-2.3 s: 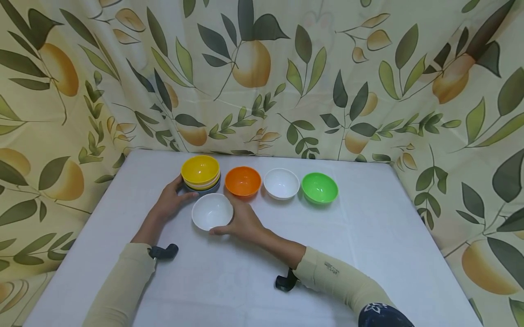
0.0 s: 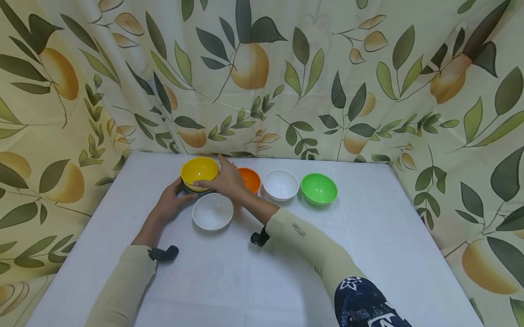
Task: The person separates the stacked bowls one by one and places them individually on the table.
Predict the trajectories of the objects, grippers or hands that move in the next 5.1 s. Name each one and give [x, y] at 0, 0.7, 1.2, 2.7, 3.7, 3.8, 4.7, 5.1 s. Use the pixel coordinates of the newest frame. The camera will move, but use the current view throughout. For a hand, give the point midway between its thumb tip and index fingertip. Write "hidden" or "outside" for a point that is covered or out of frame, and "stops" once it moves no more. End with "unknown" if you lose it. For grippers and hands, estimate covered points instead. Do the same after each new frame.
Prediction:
yellow plastic bowl: [200, 172] [199, 172] [199, 169] [224, 191] [256, 217] stops
right hand: [217, 167] [211, 173] [212, 169] [239, 190] [270, 216] stops

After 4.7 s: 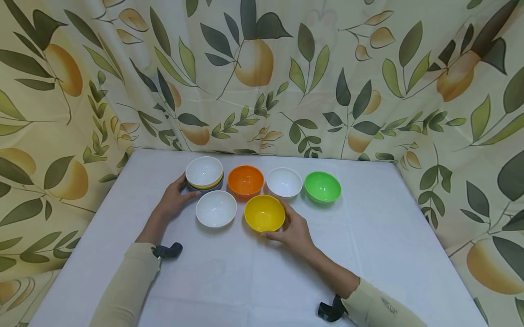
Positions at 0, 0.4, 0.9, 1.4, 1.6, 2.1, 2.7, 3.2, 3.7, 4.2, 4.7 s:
right hand: [279, 214] [277, 213] [278, 214] [278, 213] [281, 213] [292, 195] [268, 180] [247, 167] [226, 164] [219, 163] [218, 175]

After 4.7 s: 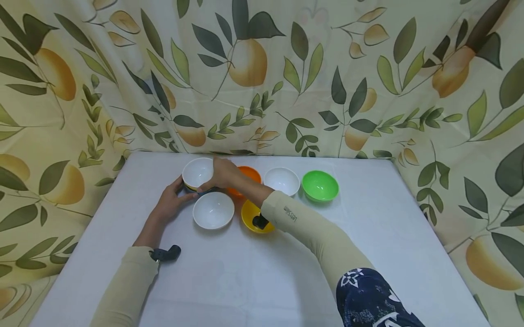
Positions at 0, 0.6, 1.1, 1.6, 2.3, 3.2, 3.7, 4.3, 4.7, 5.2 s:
white plastic bowl: [199, 173] [198, 172] [197, 169] [200, 173] [216, 192] [257, 208] [293, 210] [302, 216] stops
right hand: [215, 176] [214, 176] [212, 171] [214, 175] [229, 195] [270, 210] [307, 211] [315, 218] stops

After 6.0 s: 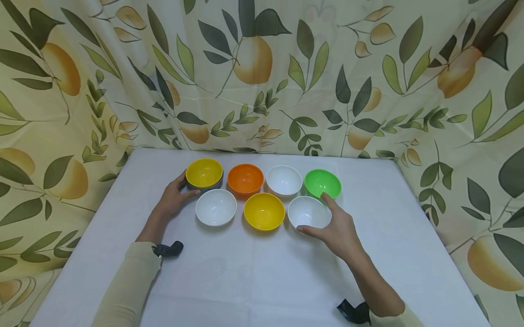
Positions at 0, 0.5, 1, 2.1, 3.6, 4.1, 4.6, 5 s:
yellow plastic bowl: [204, 173] [204, 173] [204, 173] [202, 173] [202, 170] [205, 164] [221, 178] [244, 188]
right hand: [319, 209] [296, 199] [270, 184] [215, 172] [218, 175] [218, 169] [237, 179] [259, 189]

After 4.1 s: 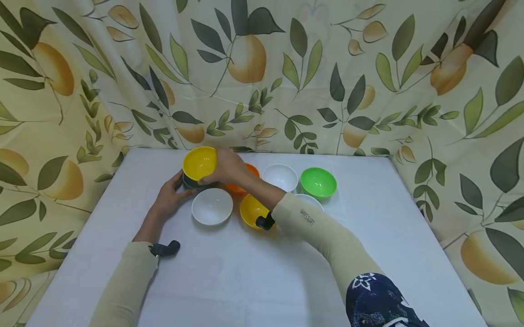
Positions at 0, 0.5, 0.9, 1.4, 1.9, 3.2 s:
yellow plastic bowl: [201, 163] [216, 177] [240, 187] [281, 197] [326, 202] [347, 215]
right hand: [214, 168] [232, 177] [255, 187] [293, 198] [337, 204] [356, 222]

